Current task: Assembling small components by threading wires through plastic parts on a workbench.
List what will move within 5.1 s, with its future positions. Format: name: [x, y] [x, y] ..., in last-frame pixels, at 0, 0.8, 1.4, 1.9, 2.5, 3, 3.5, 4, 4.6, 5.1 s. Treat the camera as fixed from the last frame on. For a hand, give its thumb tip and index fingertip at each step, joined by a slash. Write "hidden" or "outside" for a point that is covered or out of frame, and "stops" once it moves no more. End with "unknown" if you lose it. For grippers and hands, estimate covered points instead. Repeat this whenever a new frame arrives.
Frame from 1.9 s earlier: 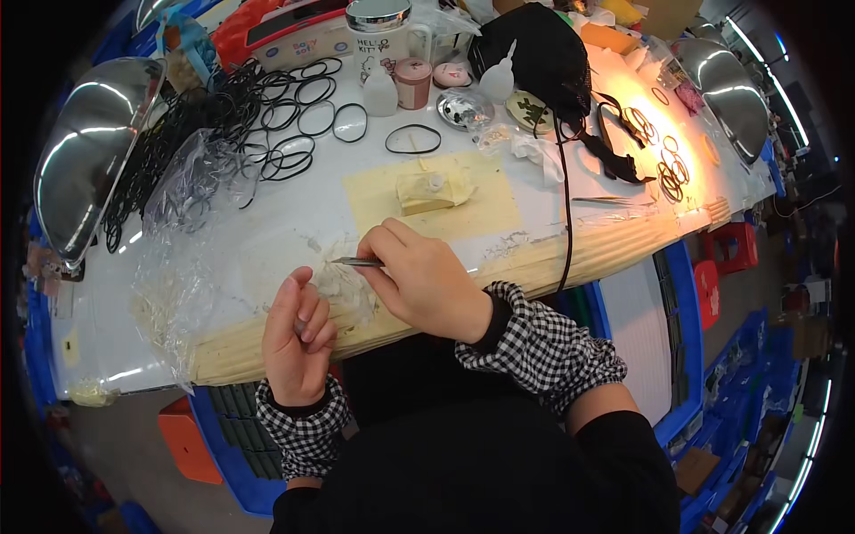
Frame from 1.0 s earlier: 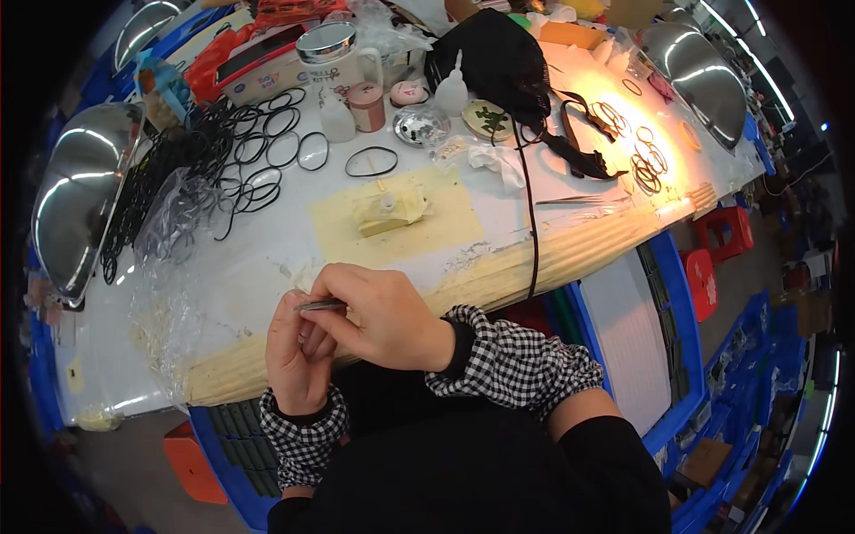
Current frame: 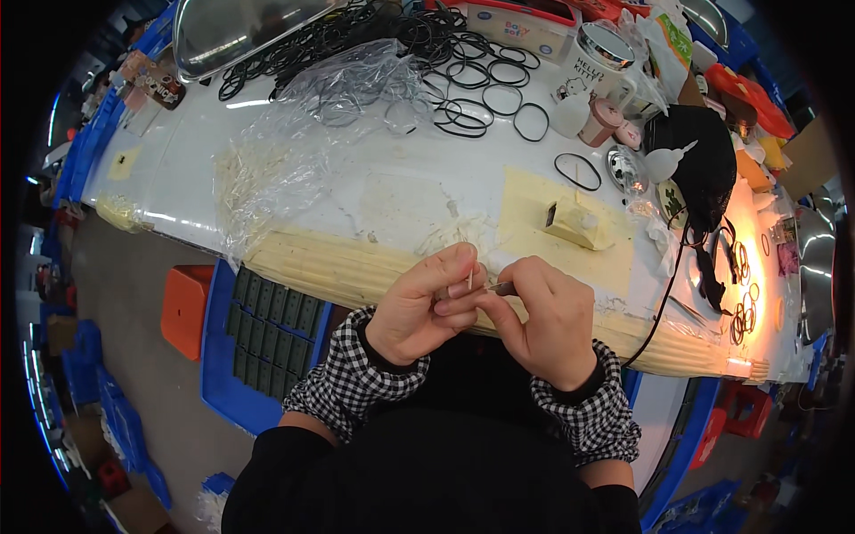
small metal blade tool: [504, 288] [495, 288] [497, 285] [498, 285] [498, 285] [497, 286] [495, 288] [495, 287] [527, 283] [532, 303]
left hand: [463, 248]/[456, 276] [475, 260]/[461, 286] stops
right hand: [485, 290]/[509, 289] [473, 299]/[511, 291] [474, 295]/[510, 287] [474, 295]/[510, 285] [474, 295]/[511, 287] [474, 296]/[512, 289] [472, 299]/[515, 291] [472, 296]/[513, 291] [515, 286]/[526, 280] [514, 282]/[521, 273]

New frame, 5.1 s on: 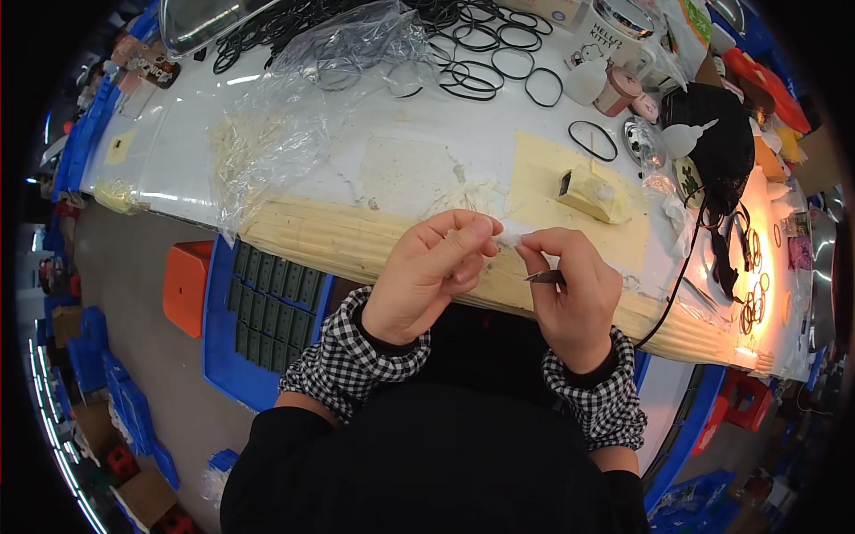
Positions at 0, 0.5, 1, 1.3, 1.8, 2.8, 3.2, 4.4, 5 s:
small metal blade tool: [546, 278] [526, 263] [513, 265] [511, 269] [513, 268] [507, 274] [507, 274] [529, 245] [581, 242]
small translucent plastic part: [508, 240] [497, 253] [492, 265] [491, 268] [489, 270] [487, 273] [487, 272] hidden hidden
left hand: [476, 222]/[494, 233] [481, 221]/[483, 258] [483, 233]/[484, 258] [482, 234]/[481, 262] [482, 237]/[482, 261] [484, 241]/[483, 262] [484, 242]/[480, 262] [438, 203]/[458, 211] [441, 206]/[463, 219]
right hand: [527, 254]/[535, 245] [494, 275]/[528, 264] [484, 278]/[520, 267] [484, 283]/[517, 268] [484, 284]/[517, 270] [481, 290]/[517, 273] [481, 290]/[517, 276] [525, 250]/[530, 241] [578, 247]/[575, 236]

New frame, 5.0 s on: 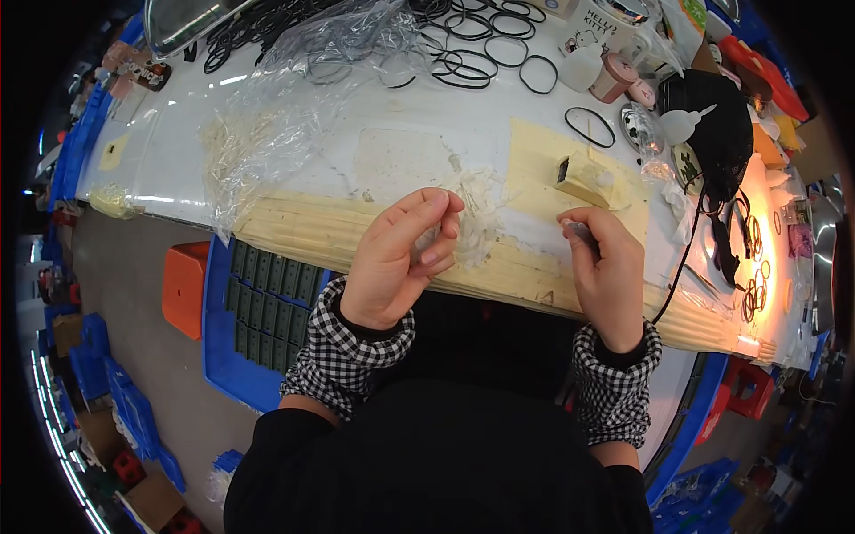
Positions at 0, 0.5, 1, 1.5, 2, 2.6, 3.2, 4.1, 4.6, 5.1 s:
small metal blade tool: [578, 230] [571, 264] [556, 280] [546, 267] [534, 265] [517, 265] [517, 267] [516, 269] [517, 270] [535, 215]
handful of translucent plastic parts: [426, 240] [432, 242] [473, 246] [463, 239] [461, 239] [458, 242] [459, 244] [458, 245] [460, 245] [433, 242]
small translucent plastic part: hidden hidden [524, 248] [513, 253] [496, 260] [493, 267] [494, 271] [494, 273] [495, 273] hidden
left hand: [433, 196]/[457, 208] [442, 199]/[463, 211] [507, 241]/[517, 248] [493, 233]/[504, 243] [484, 230]/[491, 255] [486, 239]/[488, 257] [488, 242]/[486, 263] [488, 242]/[487, 260] [487, 242]/[492, 260] [436, 191]/[460, 203]
right hand: [576, 235]/[572, 223] [559, 267]/[573, 261] [537, 267]/[543, 254] [520, 271]/[528, 260] [497, 282]/[519, 268] [481, 284]/[528, 268] [482, 287]/[526, 271] [479, 288]/[526, 272] [482, 289]/[526, 272] [537, 219]/[537, 201]

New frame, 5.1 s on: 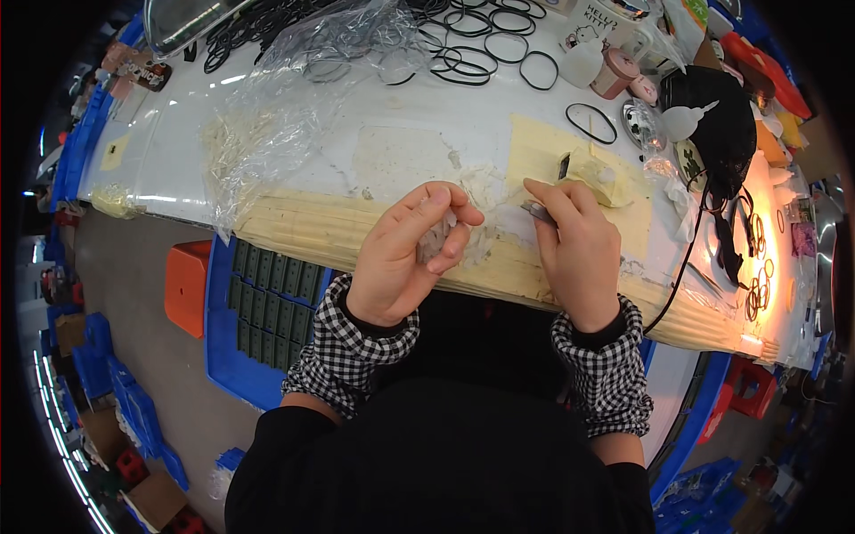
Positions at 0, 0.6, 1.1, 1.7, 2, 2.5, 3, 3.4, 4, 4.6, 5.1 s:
small metal blade tool: [538, 212] [533, 224] [550, 250] [515, 256] [508, 255] [506, 258] [503, 259] [505, 257] [503, 259] [530, 220] [521, 224]
handful of translucent plastic parts: [434, 239] [430, 238] [444, 224] [449, 230] [450, 234] [447, 234] [443, 236] [441, 236] [441, 238] [410, 209] [405, 212]
small translucent plastic part: hidden hidden [496, 222] [482, 251] [483, 257] [482, 258] [482, 260] [480, 263] [479, 264] hidden hidden
left hand: [438, 188]/[462, 200] [443, 193]/[467, 202] [473, 215]/[490, 218] [472, 217]/[477, 251] [475, 225]/[480, 249] [478, 227]/[476, 251] [477, 227]/[475, 251] [478, 230]/[477, 254] [478, 232]/[476, 253] [432, 190]/[443, 212] [439, 194]/[438, 216]
right hand: [540, 216]/[540, 199] [544, 226]/[539, 208] [513, 237]/[523, 226] [479, 274]/[522, 258] [478, 270]/[519, 257] [476, 274]/[518, 259] [477, 275]/[516, 260] [477, 273]/[517, 259] [477, 274]/[514, 260] [535, 223]/[527, 200] [532, 229]/[525, 211]

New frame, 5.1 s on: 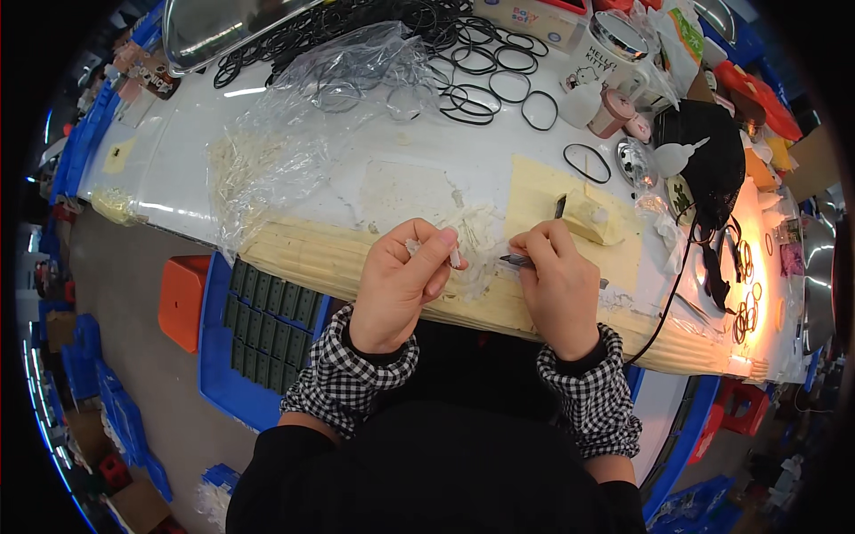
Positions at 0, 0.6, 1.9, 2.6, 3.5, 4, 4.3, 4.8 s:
small metal blade tool: [518, 260] [567, 301] [513, 289] stops
handful of translucent plastic parts: [413, 248] hidden [466, 272] hidden hidden [467, 273] stops
small translucent plastic part: [454, 255] [517, 263] [496, 290] hidden hidden [495, 293] stops
left hand: [445, 232]/[444, 253] [485, 248]/[502, 265] [490, 265]/[495, 284] unknown
right hand: [529, 265]/[523, 248] [526, 276]/[535, 267] [484, 308]/[521, 292] stops

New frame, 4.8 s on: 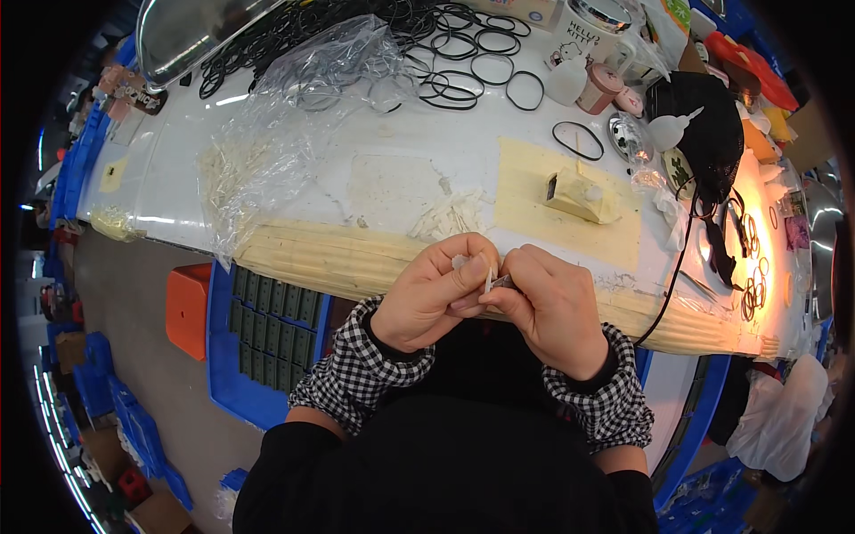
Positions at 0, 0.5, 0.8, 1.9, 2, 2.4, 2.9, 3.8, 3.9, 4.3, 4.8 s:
small metal blade tool: [502, 282] [503, 255] [528, 250] [541, 295] [534, 301] [508, 268] stops
handful of translucent plastic parts: [460, 263] [408, 252] [416, 271] [443, 254] [449, 252] hidden hidden hidden hidden hidden hidden
small translucent plastic part: hidden hidden hidden [494, 255] [490, 262] [484, 268] [486, 271] stops
left hand: [477, 253]/[484, 273] [396, 217]/[416, 229] [427, 226]/[446, 231] [475, 240]/[486, 247] [475, 240]/[484, 252] [472, 239]/[482, 263] [473, 246]/[481, 266] stops
right hand: [480, 299]/[510, 280] [509, 261]/[505, 246] [527, 254]/[523, 239] [506, 266]/[515, 262] [497, 276]/[509, 271] [478, 284]/[518, 269] stops

